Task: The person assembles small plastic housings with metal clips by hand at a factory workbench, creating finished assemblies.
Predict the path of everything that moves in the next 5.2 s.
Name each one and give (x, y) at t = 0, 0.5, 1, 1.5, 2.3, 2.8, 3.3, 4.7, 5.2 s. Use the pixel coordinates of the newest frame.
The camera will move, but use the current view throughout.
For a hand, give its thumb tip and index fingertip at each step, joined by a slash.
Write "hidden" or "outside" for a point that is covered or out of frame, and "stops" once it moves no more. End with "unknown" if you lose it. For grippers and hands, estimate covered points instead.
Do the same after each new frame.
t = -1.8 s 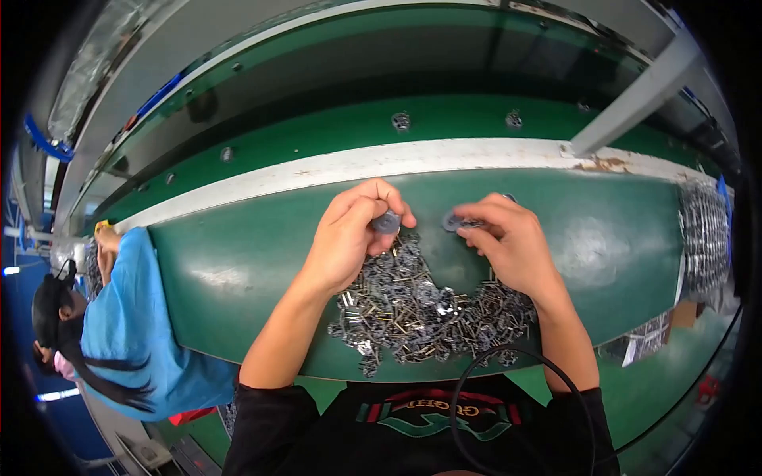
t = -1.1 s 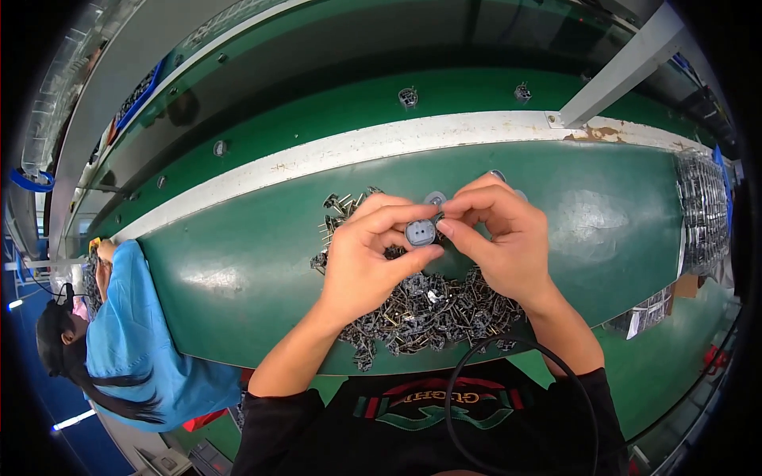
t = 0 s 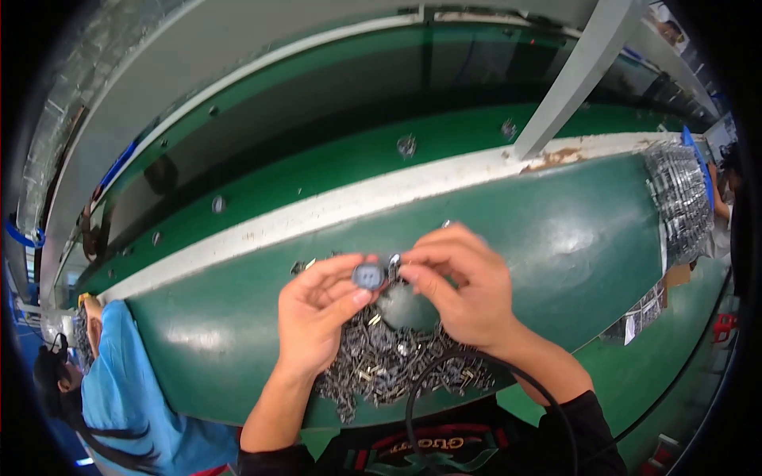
gray round plastic housing: (368, 276) (390, 289) (312, 166) (351, 156) stops
gray round plastic housing: hidden hidden hidden hidden hidden (310, 207) (384, 281) (324, 131) (324, 131)
pronged metal clip: (394, 267) (392, 288) hidden hidden hidden hidden hidden hidden hidden
left hand: (368, 298)/(359, 256) (387, 307)/(382, 267) (305, 162)/(304, 157) (317, 184)/(324, 165) (259, 88)/(251, 83) (309, 218)/(303, 186) (394, 299)/(390, 259) (236, 103)/(229, 95) (262, 117)/(257, 104)
right hand: (404, 277)/(406, 261) (398, 280)/(401, 271) (488, 239)/(485, 236) (490, 273)/(490, 267) (479, 269)/(464, 262) (422, 266)/(416, 253) (409, 275)/(411, 265) (493, 286)/(488, 277) (473, 269)/(466, 260)

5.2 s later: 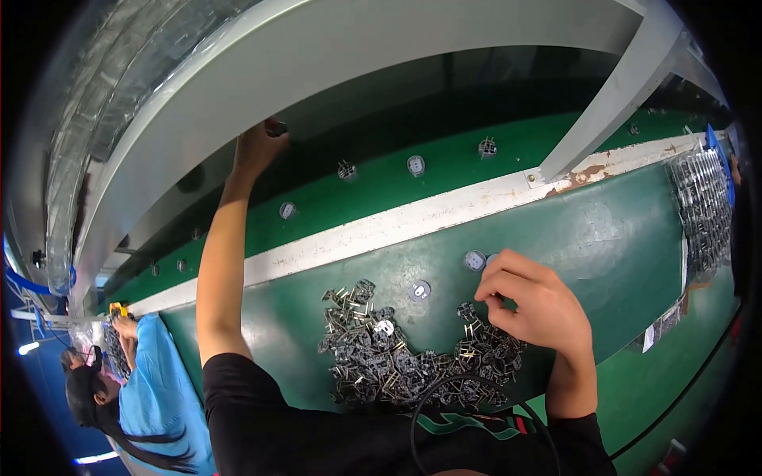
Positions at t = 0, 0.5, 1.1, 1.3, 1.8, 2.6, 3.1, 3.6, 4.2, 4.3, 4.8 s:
gray round plastic housing: (275, 126) (422, 292) (428, 291) (407, 231) (456, 126) hidden hidden hidden hidden hidden hidden
gray round plastic housing: (416, 165) (416, 165) (416, 165) (416, 165) (416, 165) (490, 201) (419, 299) (418, 315) (437, 316) (433, 309) (428, 315)
pronged metal clip: hidden hidden hidden hidden hidden (512, 289) (489, 287) (457, 282) (487, 270) (466, 278) (441, 305)
left hand: (285, 134)/(279, 119) (395, 285)/(413, 268) (421, 285)/(426, 264) (408, 233)/(410, 214) (451, 124)/(446, 118) (471, 206)/(472, 174) (420, 299)/(422, 264) (432, 310)/(439, 277) (443, 319)/(445, 287) stops
right hand: (493, 301)/(487, 294) (442, 301)/(441, 290) (457, 290)/(449, 272) (526, 282)/(515, 259) (518, 324)/(513, 320) (523, 278)/(515, 270) (499, 290)/(490, 281) (471, 279)/(459, 273) (483, 273)/(474, 257) (469, 284)/(463, 268) (444, 301)/(438, 293)

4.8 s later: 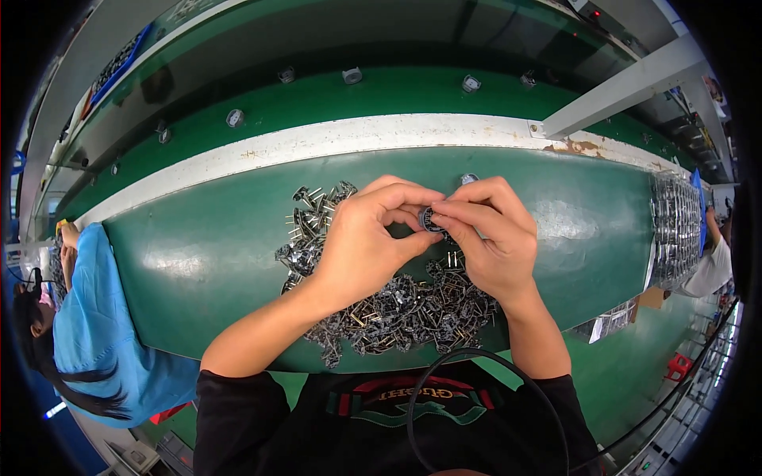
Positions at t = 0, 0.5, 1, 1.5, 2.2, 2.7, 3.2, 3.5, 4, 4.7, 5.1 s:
gray round plastic housing: (431, 219) (420, 193) (442, 85) (469, 86) (504, 88) (504, 88) (504, 88) (504, 88) (504, 88) hidden hidden
gray round plastic housing: (472, 83) (472, 83) (472, 83) (561, 106) (482, 200) (406, 96) (446, 98) (463, 100) (485, 103) stops
gray round plastic housing: (351, 75) (351, 75) (351, 75) (351, 75) (351, 75) (351, 75) (459, 80) (446, 131) (461, 199) (376, 95) (394, 92)
pronged metal clip: hidden hidden (479, 259) (506, 232) (477, 198) hidden hidden hidden hidden hidden hidden
pronged metal clip: hidden hidden hidden hidden hidden (450, 237) (493, 209) (505, 195) (492, 201) hidden hidden
left hand: (430, 236)/(438, 196) (420, 185)/(425, 168) (451, 75)/(442, 65) (506, 101)/(499, 84) (472, 213)/(483, 173) (405, 92)/(405, 83) (484, 86)/(485, 69) (483, 144)/(482, 121) (485, 220)/(487, 187) (386, 93)/(387, 87) (421, 65)/(423, 54)
right hand: (438, 217)/(438, 202) (475, 201)/(463, 179) (492, 259)/(489, 249) (508, 235)/(509, 227) (484, 196)/(488, 181) (467, 248)/(467, 236) (497, 213)/(492, 198) (506, 201)/(506, 187) (491, 203)/(500, 188) (462, 239)/(448, 225) (454, 251)/(455, 241)

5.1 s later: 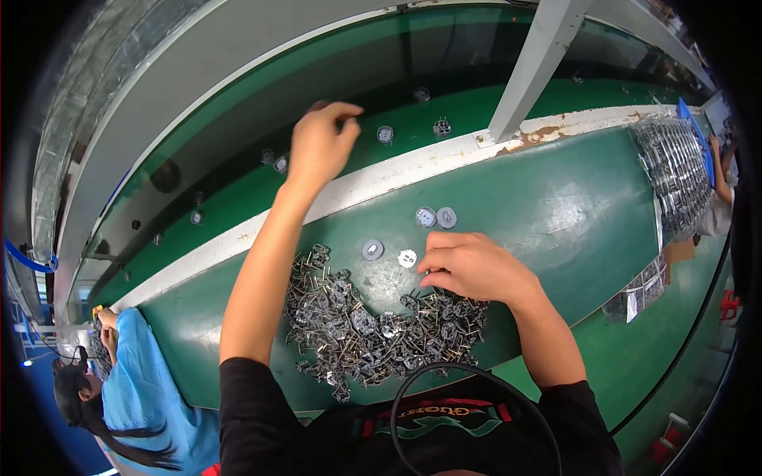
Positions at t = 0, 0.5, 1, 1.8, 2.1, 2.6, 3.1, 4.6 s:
gray round plastic housing: (353, 150) (377, 138) (402, 127) stops
gray round plastic housing: hidden (441, 108) (417, 232) (366, 196) (303, 168) (375, 138) stops
gray round plastic housing: (385, 134) (385, 134) (385, 134) (385, 134) (385, 134) (466, 108) (441, 201) (395, 260)
pronged metal clip: (407, 258) (407, 258) (407, 258) (407, 258) (401, 267) (424, 240) (452, 204) (402, 263)
left hand: (355, 122)/(356, 110) (437, 119)/(430, 110) (409, 215)/(427, 200) (362, 188)/(366, 174) (298, 160)/(298, 156) (467, 117)/(467, 99) (425, 192)/(433, 181) (394, 277)/(401, 240)
right hand: (426, 281)/(426, 272) (440, 231)/(441, 221) (439, 223)/(442, 215) (428, 240)/(412, 224) (406, 260)/(400, 252) (412, 255)/(414, 250) (462, 204)/(465, 192) (405, 255)/(401, 238)

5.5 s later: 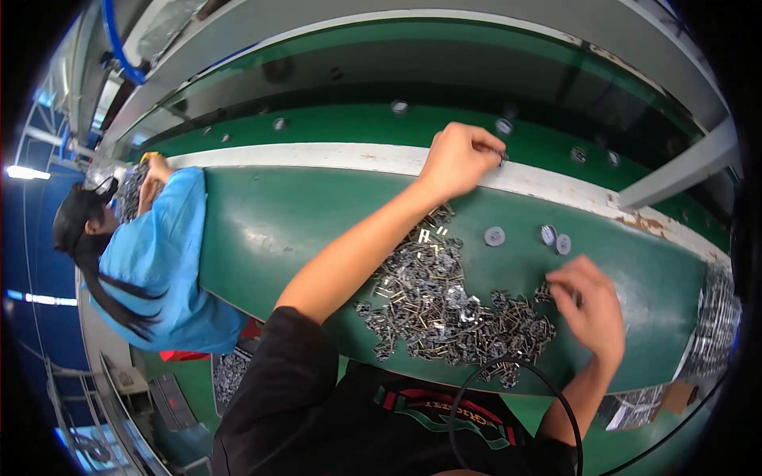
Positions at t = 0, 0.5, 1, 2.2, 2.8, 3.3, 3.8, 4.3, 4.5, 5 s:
gray round plastic housing: (500, 157) (535, 156) (568, 156) (568, 156) (568, 156) (568, 156) hidden hidden hidden hidden
left hand: (500, 161)/(503, 151) (523, 104)/(522, 96) (628, 168)/(630, 157) (502, 89)/(514, 83) (495, 123)/(491, 115) (391, 123)/(376, 110) (366, 136)/(363, 133) (337, 223)/(334, 210) (344, 226)/(335, 199) (331, 207)/(305, 177)
right hand: (562, 293)/(557, 271) (539, 307)/(540, 294) (538, 305)/(543, 298) (545, 297)/(541, 276) (547, 298)/(543, 282) (550, 300)/(549, 269) (480, 100)/(478, 74) (414, 88)/(422, 68) (389, 107)/(395, 79) (364, 158)/(366, 142)

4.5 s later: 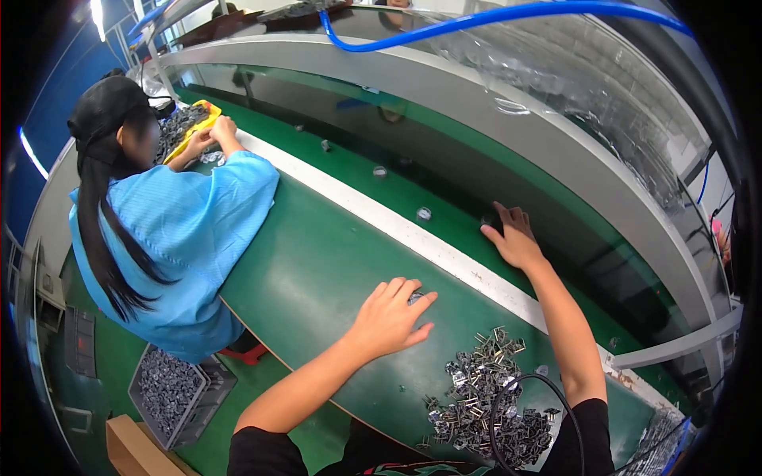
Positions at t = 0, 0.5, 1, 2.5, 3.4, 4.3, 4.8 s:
pronged metal clip: hidden hidden hidden (558, 379) (560, 367) (549, 348) (546, 354)
left hand: (427, 322)/(433, 296) (422, 300)/(411, 260) (427, 331)/(437, 295) (511, 282)/(508, 278) (481, 213)/(483, 197) (523, 338)/(531, 323) (526, 368)/(539, 336)
right hand: (488, 228)/(499, 204) (469, 271)/(472, 256) (507, 357)/(513, 330) (559, 378)/(560, 370) (563, 366)/(567, 360) (551, 347)/(558, 338) (551, 354)/(561, 347)

